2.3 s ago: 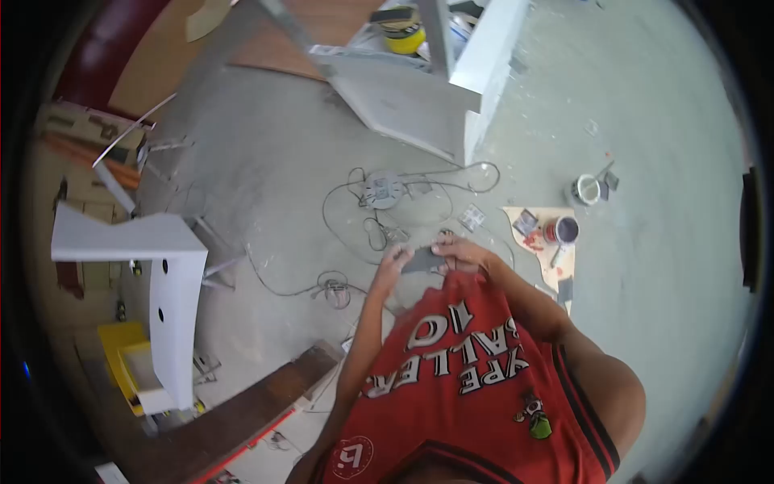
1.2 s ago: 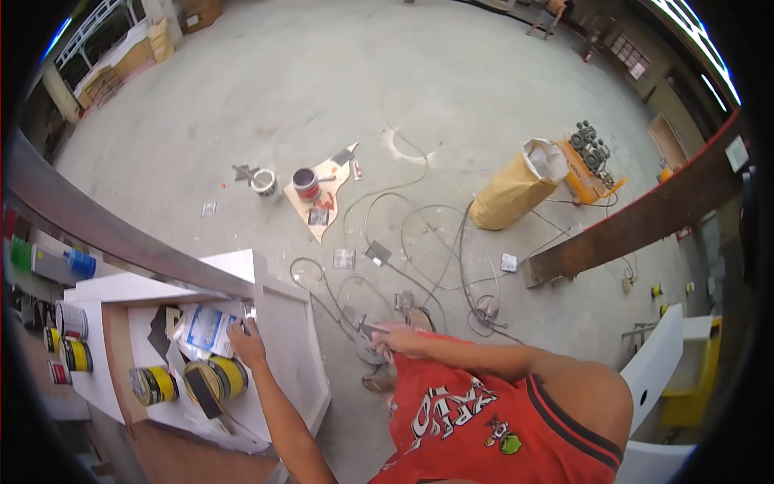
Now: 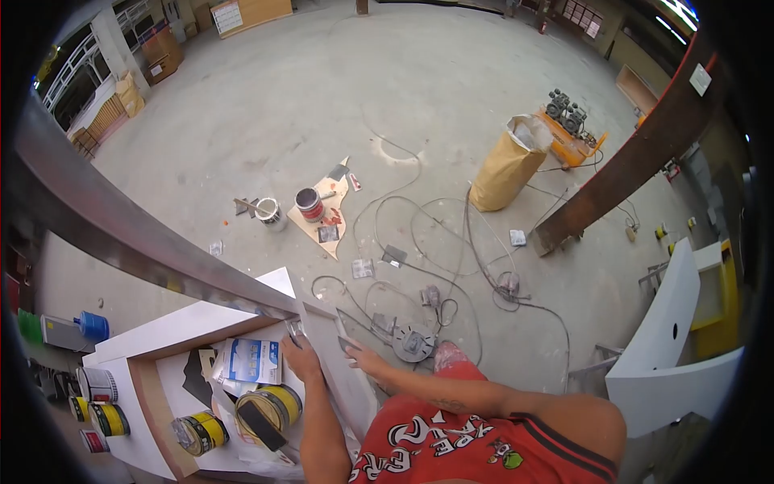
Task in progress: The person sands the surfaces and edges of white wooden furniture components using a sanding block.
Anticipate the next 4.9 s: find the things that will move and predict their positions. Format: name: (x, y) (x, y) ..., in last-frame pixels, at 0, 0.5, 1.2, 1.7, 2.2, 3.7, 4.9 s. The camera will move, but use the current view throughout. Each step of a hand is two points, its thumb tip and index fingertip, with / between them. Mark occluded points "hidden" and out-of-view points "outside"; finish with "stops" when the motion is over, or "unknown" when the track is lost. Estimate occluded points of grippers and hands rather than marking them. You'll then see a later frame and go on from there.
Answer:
dark grey sandpaper block: (342, 334) (331, 318) (298, 305) stops
left hand: (298, 335)/(290, 335) (240, 287)/(239, 281) (266, 269)/(259, 260) stops
right hand: (344, 347)/(342, 338) (333, 324)/(333, 317) (298, 315)/(300, 304) (297, 311)/(299, 302) stops

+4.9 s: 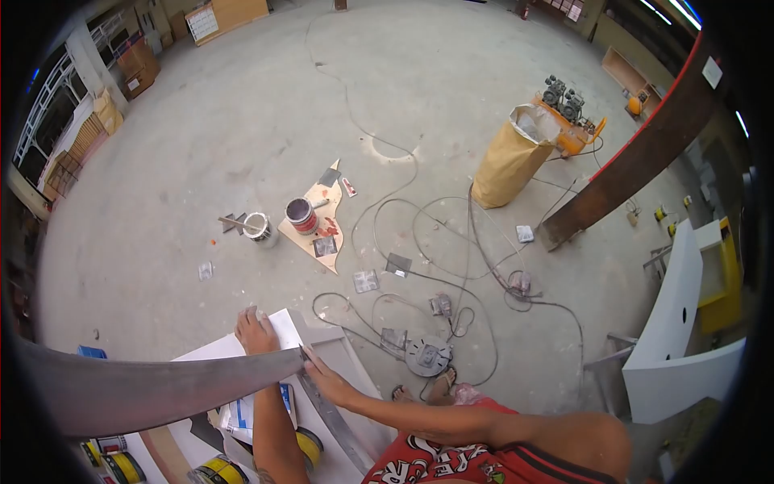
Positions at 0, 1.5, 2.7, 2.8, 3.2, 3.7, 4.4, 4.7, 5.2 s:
dark grey sandpaper block: (305, 356) (303, 351) (306, 351) (307, 354) (306, 351) (306, 349) (307, 359) (308, 357) (352, 337)
right hand: (309, 364)/(307, 349) (308, 368)/(310, 350) (311, 365)/(310, 349) (311, 366)/(309, 350) (310, 361)/(308, 346) (309, 365)/(307, 349) (309, 369)/(308, 352) (311, 372)/(309, 353) (348, 342)/(353, 332)

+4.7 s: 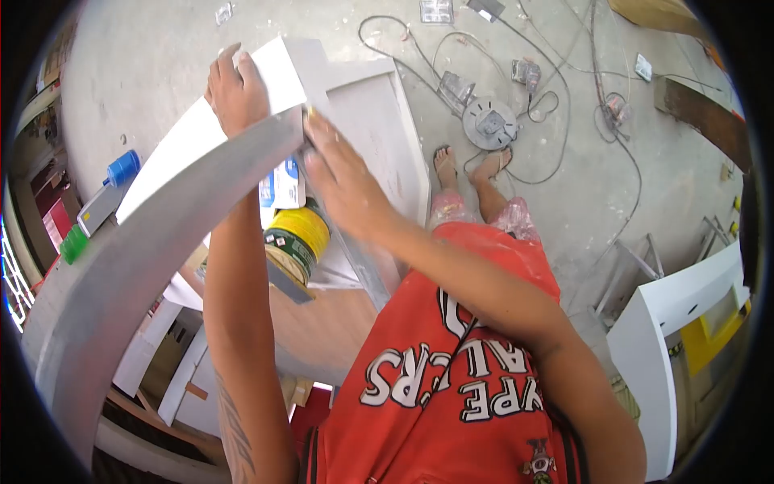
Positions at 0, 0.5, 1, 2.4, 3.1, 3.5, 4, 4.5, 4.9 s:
dark grey sandpaper block: (307, 127) (402, 88) (310, 137) (368, 173) (305, 95) (312, 139) (305, 101) (322, 136) (305, 104)
right hand: (308, 160)/(312, 118) (392, 95)/(405, 78) (308, 167)/(318, 119) (369, 199)/(374, 159) (299, 144)/(312, 98) (309, 167)/(316, 120) (304, 135)/(310, 92) (319, 179)/(330, 128) (300, 144)/(311, 94)

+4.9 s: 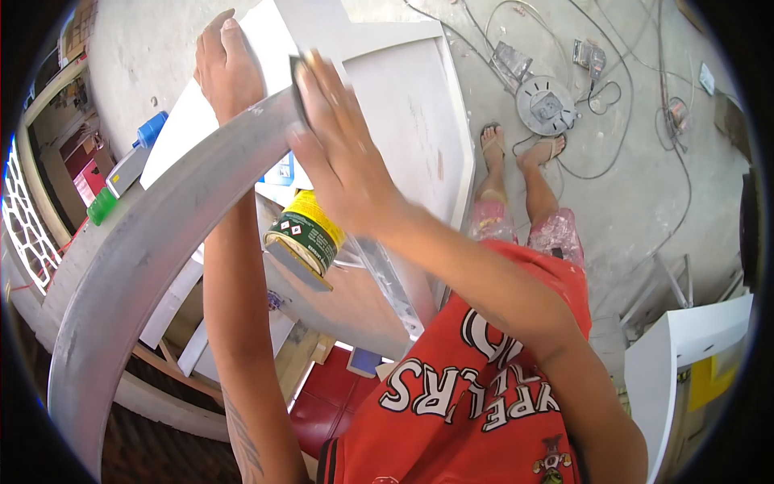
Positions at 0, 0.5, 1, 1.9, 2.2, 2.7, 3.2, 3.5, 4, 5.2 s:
dark grey sandpaper block: (299, 87) (348, 161) (383, 186) (289, 38) (356, 173) (261, 35) (249, 55) (261, 71) (246, 20) outside
left hand: (226, 24)/(232, 9) (225, 26)/(232, 13) (225, 26)/(233, 14) (216, 36)/(220, 19) (215, 39)/(217, 22) stops
right hand: (290, 147)/(311, 72) (346, 211)/(363, 142) (383, 229)/(392, 168) (283, 73)/(296, 17) (359, 207)/(357, 146) (338, 15)/(272, 30) (317, 29)/(258, 59) (310, 18)/(252, 44) (318, 17)/(269, 38) outside

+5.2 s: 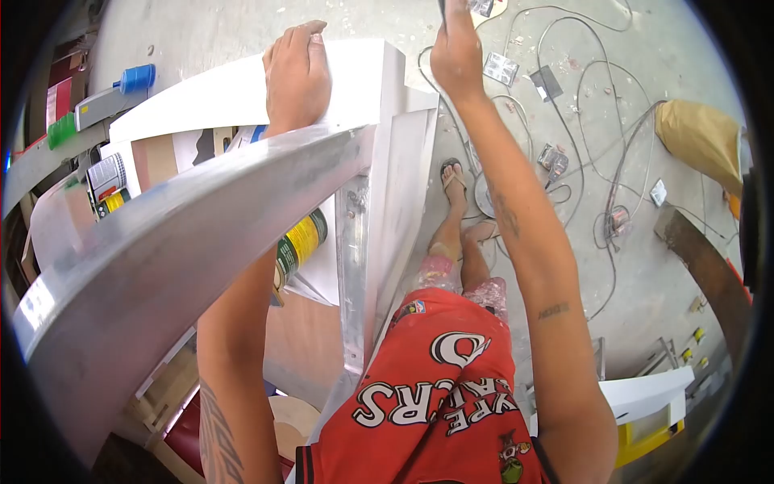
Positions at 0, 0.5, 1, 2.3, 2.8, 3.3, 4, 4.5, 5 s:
dark grey sandpaper block: (444, 12) (397, 24) (398, 41) (464, 91) (404, 68) (638, 200) outside outside outside
left hand: (315, 37)/(323, 23) (317, 38)/(327, 25) (317, 39)/(325, 27) (322, 41)/(328, 48) (323, 38)/(329, 45) (290, 56)/(266, 30) (509, 151)/(477, 147) outside outside
right hand: (421, 22)/outside (421, 66)/(411, 20) (424, 71)/(397, 36) (474, 114)/(473, 87) (425, 110)/(415, 73) (644, 207)/(640, 197) outside/(636, 6) unknown

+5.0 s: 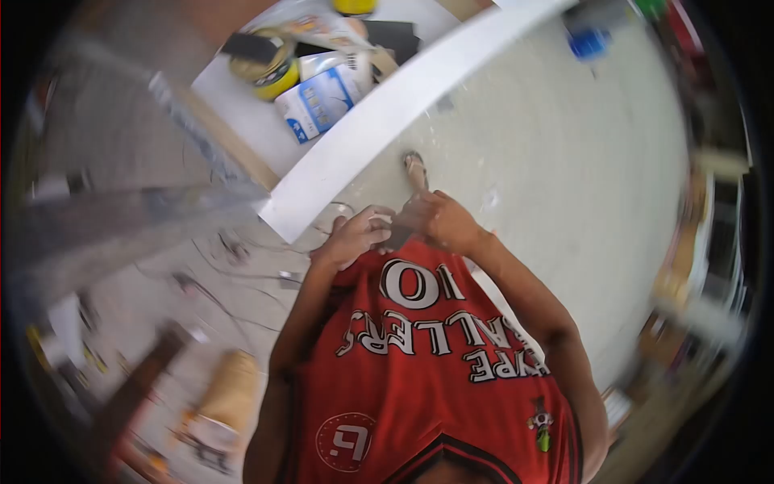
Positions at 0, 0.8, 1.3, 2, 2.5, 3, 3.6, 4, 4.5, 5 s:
dark grey sandpaper block: (402, 230) (445, 204) (386, 186) (375, 183) (359, 172) (333, 183) (328, 192) (318, 211) stops
left hand: (387, 233)/(394, 217) (429, 228)/(434, 220) (384, 188)/(387, 183) (344, 175)/(333, 178) (331, 193)/(318, 199) (325, 201)/(315, 202) (323, 199)/(314, 202) (323, 208)/(316, 211) (340, 210)/(338, 211) (351, 214)/(351, 211)
right hand: (417, 235)/(401, 222) (433, 213)/(414, 219) (388, 188)/(380, 190) (374, 181)/(368, 182) (360, 168)/(354, 175) (343, 167)/(337, 185) (335, 177)/(330, 196) (319, 199)/(318, 214) (317, 203)/(315, 214) (320, 191)/(317, 207)

